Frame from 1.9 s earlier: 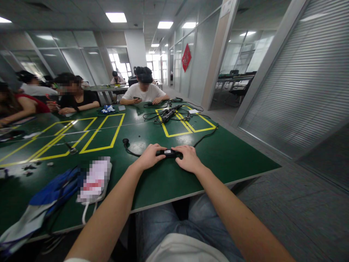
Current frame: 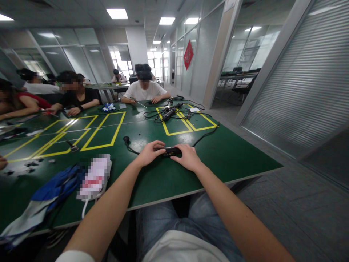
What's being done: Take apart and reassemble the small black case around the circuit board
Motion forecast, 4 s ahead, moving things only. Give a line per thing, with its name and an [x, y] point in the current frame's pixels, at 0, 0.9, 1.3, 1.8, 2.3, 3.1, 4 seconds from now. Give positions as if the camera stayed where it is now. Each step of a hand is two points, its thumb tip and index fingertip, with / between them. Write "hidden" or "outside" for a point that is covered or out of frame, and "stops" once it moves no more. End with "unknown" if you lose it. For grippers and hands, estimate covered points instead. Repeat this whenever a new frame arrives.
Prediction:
left hand: [166, 151]/[166, 146] [165, 155]/[168, 150] [165, 155]/[169, 150] [166, 151]/[168, 148] [156, 148]/[158, 144] [168, 152]/[166, 150] [166, 151]/[165, 152]

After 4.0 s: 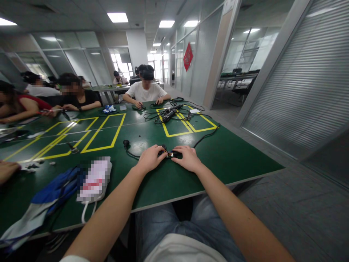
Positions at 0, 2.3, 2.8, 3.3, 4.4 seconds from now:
left hand: [166, 153]/[165, 153] [156, 157]/[162, 155] [156, 157]/[161, 155] [159, 152]/[160, 154] [164, 155]/[168, 149]

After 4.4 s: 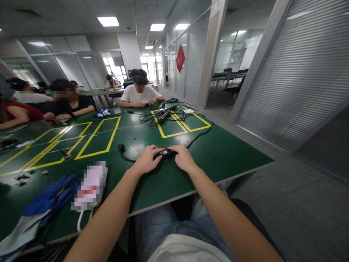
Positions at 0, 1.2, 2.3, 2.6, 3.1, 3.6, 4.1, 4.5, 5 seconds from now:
left hand: [161, 156]/[165, 150] [165, 160]/[166, 153] [169, 160]/[168, 153] stops
right hand: [178, 155]/[166, 149] [117, 163]/[112, 157] [100, 185]/[90, 179] [100, 185]/[91, 181] [100, 184]/[90, 179] [100, 185]/[90, 180] [100, 183]/[90, 177] stops

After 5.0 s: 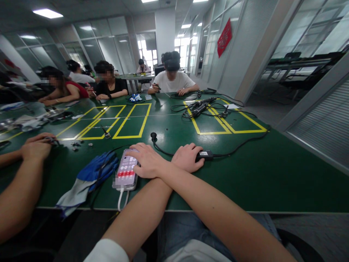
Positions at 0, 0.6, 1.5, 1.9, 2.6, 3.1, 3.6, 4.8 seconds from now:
right hand: [133, 167]/[124, 157] [133, 167]/[124, 158] [133, 167]/[124, 156] [132, 170]/[122, 159] [131, 168]/[120, 154] [130, 171]/[120, 165] [131, 177]/[120, 175] [126, 182]/[119, 155]

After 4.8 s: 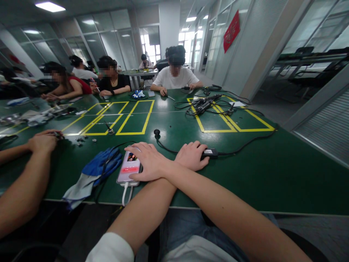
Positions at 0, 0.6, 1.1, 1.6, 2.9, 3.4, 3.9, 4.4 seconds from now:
black case cover with white label: [208, 152] [208, 152] [207, 152] hidden [201, 148] [201, 148] [202, 140] [203, 142]
black corded case base with circuit board: [209, 156] [209, 156] [209, 156] hidden [203, 153] [202, 152] [205, 149] [207, 150]
left hand: [208, 158]/[206, 149] [208, 158]/[206, 149] [208, 157]/[206, 149] [202, 156]/[205, 149] [202, 154]/[202, 146] [201, 154]/[202, 146] [201, 144]/[201, 137] [202, 147]/[202, 139]
right hand: [129, 178]/[123, 151] [129, 178]/[125, 150] [139, 153]/[133, 141] [188, 144]/[181, 137] [206, 146]/[205, 146] [208, 145]/[202, 146] [215, 141]/[203, 142] [215, 140]/[204, 143]

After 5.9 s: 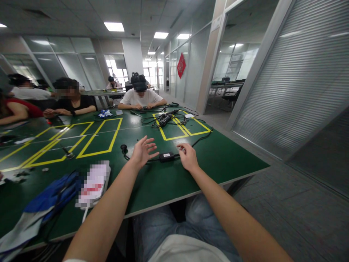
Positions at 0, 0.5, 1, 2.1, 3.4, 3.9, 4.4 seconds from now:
left hand: [147, 136]/[154, 140] [144, 137]/[152, 141] [144, 138]/[152, 141] [170, 159]/[170, 153] [170, 160]/[174, 152] [171, 157]/[173, 151] [169, 159]/[172, 153]
right hand: [179, 151]/[174, 148] [204, 137]/[188, 136] [202, 136]/[185, 136] [195, 138]/[183, 138] [188, 141]/[181, 140] [189, 141]/[182, 140] [181, 145]/[180, 145]

